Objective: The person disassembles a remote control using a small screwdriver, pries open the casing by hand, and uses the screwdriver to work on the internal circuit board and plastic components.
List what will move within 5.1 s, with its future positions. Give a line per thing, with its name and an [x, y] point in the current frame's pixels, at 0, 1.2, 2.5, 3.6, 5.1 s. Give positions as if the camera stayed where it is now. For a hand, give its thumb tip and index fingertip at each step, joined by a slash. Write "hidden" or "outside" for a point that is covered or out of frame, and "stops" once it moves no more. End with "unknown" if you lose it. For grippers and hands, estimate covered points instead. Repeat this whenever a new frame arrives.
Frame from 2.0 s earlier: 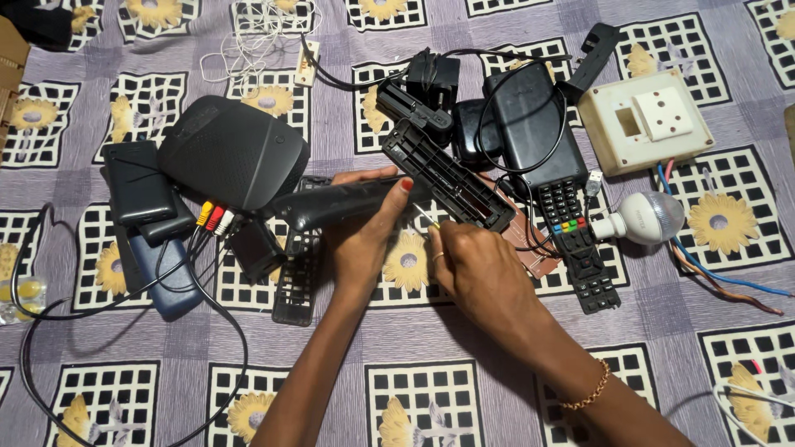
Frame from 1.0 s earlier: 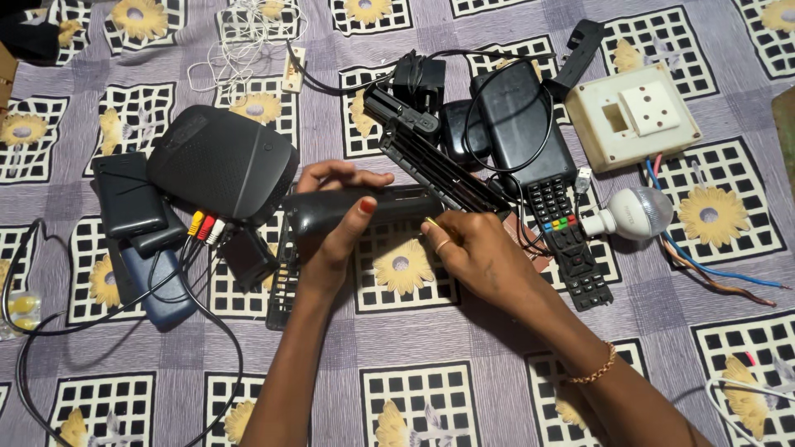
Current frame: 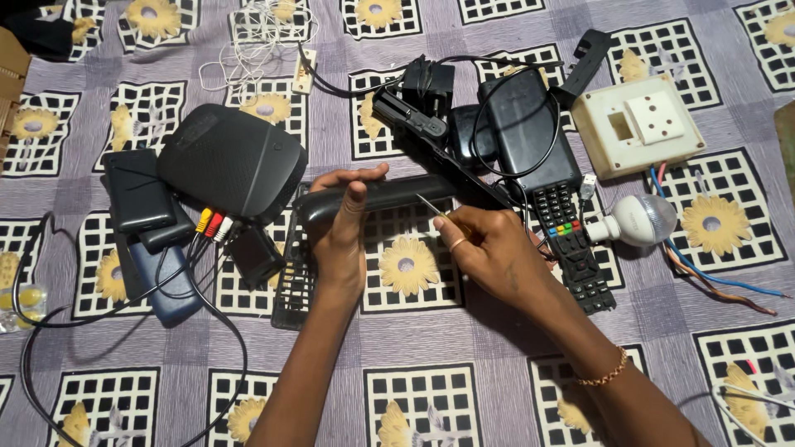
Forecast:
small yellow-handled screwdriver: [441, 215] [427, 223] [433, 223] [428, 217] [413, 222]
left hand: [360, 189]/[356, 177] [393, 202]/[375, 184] [390, 206]/[374, 179] [374, 201]/[356, 157] [384, 207]/[367, 156]
right hand: [444, 225]/[447, 240] [433, 232]/[438, 260] [433, 231]/[438, 242] [428, 229]/[426, 237] [416, 233]/[418, 241]

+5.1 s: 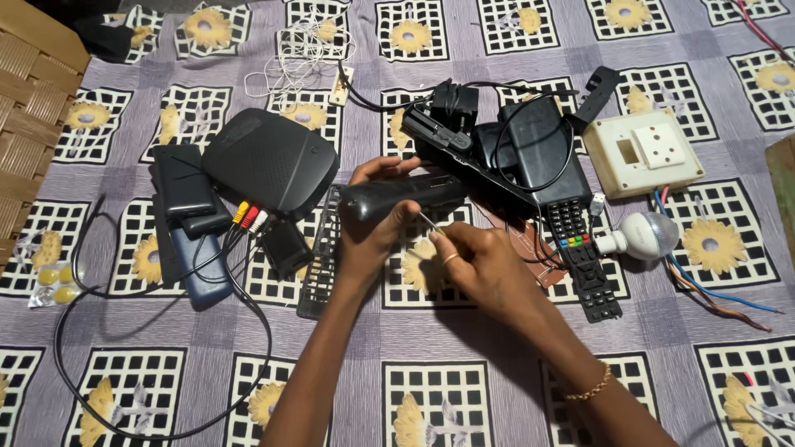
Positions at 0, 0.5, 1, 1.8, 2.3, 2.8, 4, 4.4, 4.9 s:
black remote control: [401, 199] [406, 208] [407, 210] [413, 197] [396, 200] [393, 258] [408, 244] stops
small yellow-handled screwdriver: [436, 228] [431, 237] [427, 234] [420, 229] [434, 241] [451, 248] [450, 267] stops
left hand: [417, 210]/[400, 164] [409, 245]/[412, 190] [416, 247]/[417, 196] [414, 226]/[409, 169] [370, 195]/[362, 142] [378, 184]/[426, 214] [396, 280]/[390, 250] stops
right hand: [439, 239]/[439, 247] [438, 250]/[455, 255] [437, 252]/[439, 242] [420, 244]/[428, 254] [430, 254]/[432, 258] [425, 254]/[432, 232] [455, 275]/[451, 266] [463, 274]/[457, 258] [461, 274]/[460, 262]

